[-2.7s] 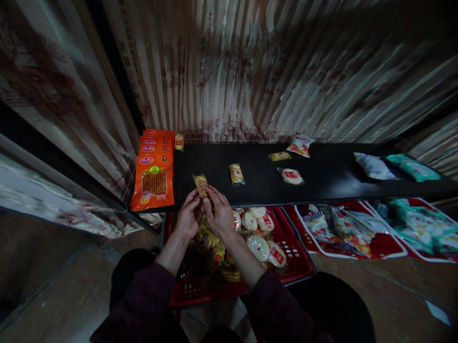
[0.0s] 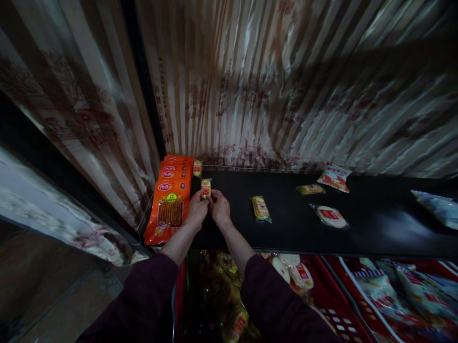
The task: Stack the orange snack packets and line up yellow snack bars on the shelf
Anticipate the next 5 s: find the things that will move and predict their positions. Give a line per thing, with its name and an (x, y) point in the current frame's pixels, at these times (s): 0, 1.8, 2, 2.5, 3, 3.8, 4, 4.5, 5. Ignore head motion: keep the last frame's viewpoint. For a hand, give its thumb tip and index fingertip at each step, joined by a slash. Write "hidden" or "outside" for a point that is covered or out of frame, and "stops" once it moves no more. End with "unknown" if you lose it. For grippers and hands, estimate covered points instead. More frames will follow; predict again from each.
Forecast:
yellow snack bar with red label: (206, 189) (198, 174) (198, 174) (197, 173) (197, 172) (196, 176) stops
right hand: (208, 197)/(208, 193) (203, 186)/(203, 178) (201, 186)/(200, 179) (200, 185)/(198, 179) (202, 185)/(199, 178) (220, 222)/(211, 217) (226, 255)/(214, 244) (227, 279)/(214, 267) (227, 270)/(217, 259)

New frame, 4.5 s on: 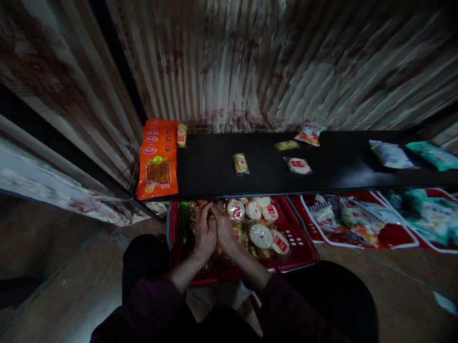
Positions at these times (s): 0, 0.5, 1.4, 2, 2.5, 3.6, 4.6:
yellow snack bar with red label: hidden hidden hidden (210, 216) (215, 215) (221, 207) (224, 205)
left hand: (209, 218)/(214, 205) (210, 214)/(213, 203) (203, 212)/(204, 207) (205, 214)/(205, 207) (208, 214)/(209, 211) (218, 215)/(215, 210) (217, 212)/(215, 204)
right hand: (211, 216)/(201, 210) (213, 213)/(205, 207) (211, 217)/(210, 214) (213, 212)/(210, 217) (224, 204)/(216, 210) (234, 200)/(221, 201) (228, 210)/(226, 200)

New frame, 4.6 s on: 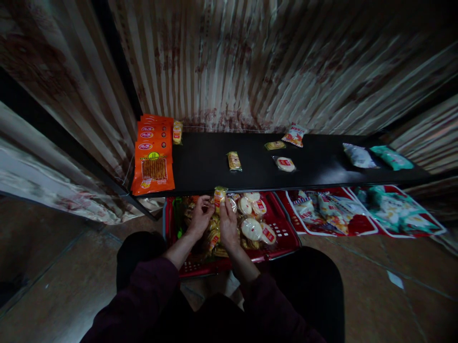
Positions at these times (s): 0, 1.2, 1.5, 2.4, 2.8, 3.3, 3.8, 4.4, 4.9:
yellow snack bar with red label: (220, 199) (212, 200) (211, 200) (213, 198) (214, 196) (216, 197) (218, 194) (212, 188) (208, 182)
left hand: (213, 206)/(211, 199) (211, 206)/(211, 202) (210, 205)/(211, 201) (211, 204)/(211, 197) (215, 207)/(210, 197) (212, 204)/(211, 199) (209, 204)/(214, 197) (207, 204)/(212, 192) (202, 198)/(204, 187)
right hand: (223, 203)/(221, 195) (221, 211)/(219, 197) (217, 210)/(217, 196) (217, 208)/(218, 194) (217, 208)/(217, 196) (218, 207)/(218, 197) (216, 204)/(217, 194) (216, 198)/(216, 187) (212, 191)/(211, 181)

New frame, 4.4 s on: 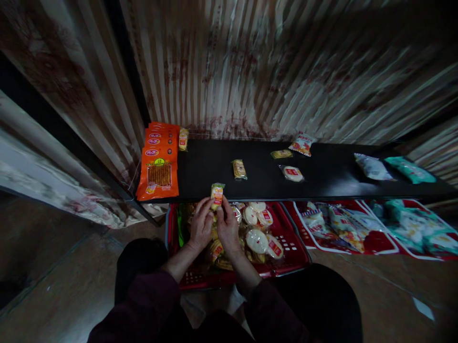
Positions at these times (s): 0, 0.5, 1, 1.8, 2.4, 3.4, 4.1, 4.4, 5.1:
yellow snack bar with red label: (216, 196) (212, 190) (209, 181) (199, 170) (194, 159) (185, 146) stops
left hand: (210, 213)/(215, 200) (205, 207)/(208, 195) (202, 197)/(205, 187) (195, 185)/(197, 176) (192, 171)/(194, 165) (188, 155)/(187, 151) (190, 157)/(186, 153) (189, 156)/(186, 151) (190, 157)/(190, 153)
right hand: (220, 206)/(220, 196) (216, 200)/(215, 190) (212, 193)/(211, 184) (202, 181)/(202, 172) (197, 171)/(197, 161) (189, 157)/(189, 150) (189, 159)/(187, 151) stops

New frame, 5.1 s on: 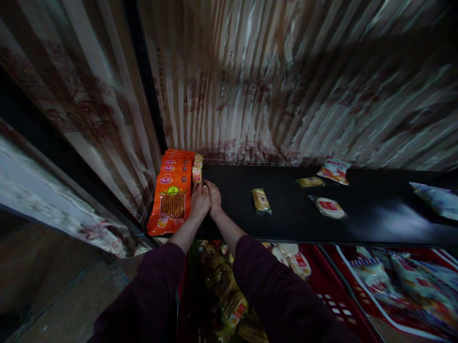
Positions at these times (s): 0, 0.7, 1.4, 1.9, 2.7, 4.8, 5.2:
left hand: (204, 187)/(205, 181) (222, 237)/(221, 222) (226, 276)/(227, 258) (222, 282)/(227, 271) (218, 284)/(221, 267) (223, 263)/(225, 245) (222, 264)/(225, 246)
right hand: (205, 190)/(201, 182) (224, 233)/(215, 218) (228, 273)/(219, 252) (226, 284)/(222, 269) (226, 274)/(220, 265) (229, 257)/(228, 256) (232, 255)/(228, 254)

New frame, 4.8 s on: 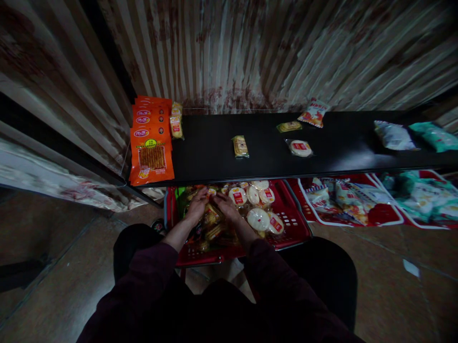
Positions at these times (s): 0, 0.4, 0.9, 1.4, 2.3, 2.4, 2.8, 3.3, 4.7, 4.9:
yellow snack bar with red label: (211, 194) (211, 195) (213, 198) (216, 195) (215, 178) (215, 178) (212, 175) (210, 177) (205, 175) (206, 172)
left hand: (207, 201)/(209, 188) (206, 201)/(209, 188) (208, 204)/(211, 195) (210, 202)/(214, 193) (211, 189)/(212, 182) (212, 189)/(212, 181) (213, 189)/(210, 180) (210, 188)/(210, 182) (207, 187)/(205, 181) (206, 185)/(205, 179)
right hand: (212, 196)/(212, 196) (214, 193)/(211, 194) (218, 198)/(216, 192) (223, 200)/(221, 189) (221, 187)/(222, 179) (220, 188)/(222, 178) (220, 188)/(217, 177) (219, 189)/(215, 178) (211, 192)/(204, 181) (208, 190)/(204, 178)

